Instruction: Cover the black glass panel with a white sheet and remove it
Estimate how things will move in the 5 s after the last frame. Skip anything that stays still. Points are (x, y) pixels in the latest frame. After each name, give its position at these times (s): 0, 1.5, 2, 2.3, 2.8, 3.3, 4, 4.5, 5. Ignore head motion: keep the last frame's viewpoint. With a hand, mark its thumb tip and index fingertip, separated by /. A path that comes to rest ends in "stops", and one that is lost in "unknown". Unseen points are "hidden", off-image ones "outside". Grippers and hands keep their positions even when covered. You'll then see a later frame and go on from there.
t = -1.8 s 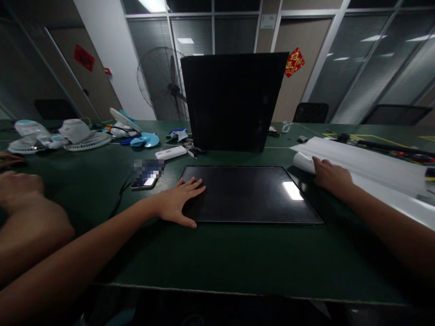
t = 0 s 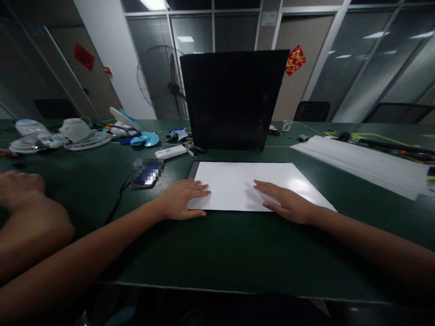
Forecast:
translucent white sheet: (360, 162) (363, 165) (365, 169) (360, 167) (279, 177) (246, 184) stops
left hand: (204, 214)/(210, 194) (200, 207)/(208, 187) (198, 207)/(208, 187) unknown
right hand: (265, 205)/(254, 188) (333, 167)/(348, 169) (341, 174)/(343, 176) (338, 171)/(341, 170) (281, 200)/(266, 195) (275, 208)/(259, 203) (275, 211)/(263, 205) (295, 177)/(288, 170) (344, 175)/(349, 172)

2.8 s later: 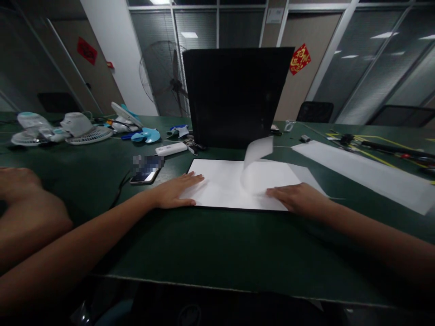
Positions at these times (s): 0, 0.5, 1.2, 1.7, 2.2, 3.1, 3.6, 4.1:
translucent white sheet: (279, 177) (246, 183) (244, 184) (245, 184) (244, 184) (244, 184) hidden hidden
translucent white sheet: (360, 169) (360, 169) (360, 169) (360, 169) (357, 166) (324, 156) (247, 185) (246, 184)
left hand: (195, 203)/(203, 179) (194, 186)/(201, 163) (188, 196)/(192, 197) (190, 208)/(200, 199) (191, 199)/(199, 192) (195, 199)/(202, 181) (193, 185)/(194, 168) (197, 191)/(196, 175)
right hand: (280, 199)/(265, 194) (274, 207)/(257, 202) (273, 210)/(261, 204) (295, 177)/(289, 169) (344, 176)/(350, 173) (339, 164)/(337, 160) (289, 202)/(270, 198) (271, 208)/(257, 196)

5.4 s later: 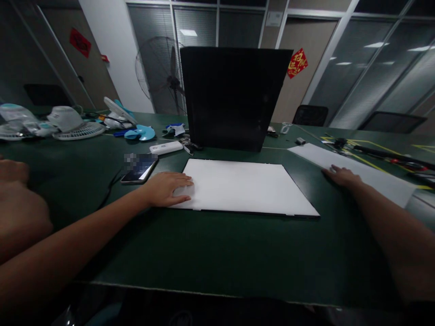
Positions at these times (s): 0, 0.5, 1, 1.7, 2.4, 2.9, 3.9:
translucent white sheet: (351, 169) (352, 175) (324, 178) (263, 187) (247, 184) (236, 183) (235, 182)
left hand: (188, 199)/(193, 185) (188, 197)/(193, 185) (187, 195)/(193, 185) (176, 170)/(177, 171) (185, 178)/(181, 179) (185, 181)/(180, 180) (184, 181)/(179, 181)
right hand: (325, 167)/(335, 166) (327, 168)/(330, 174) unknown

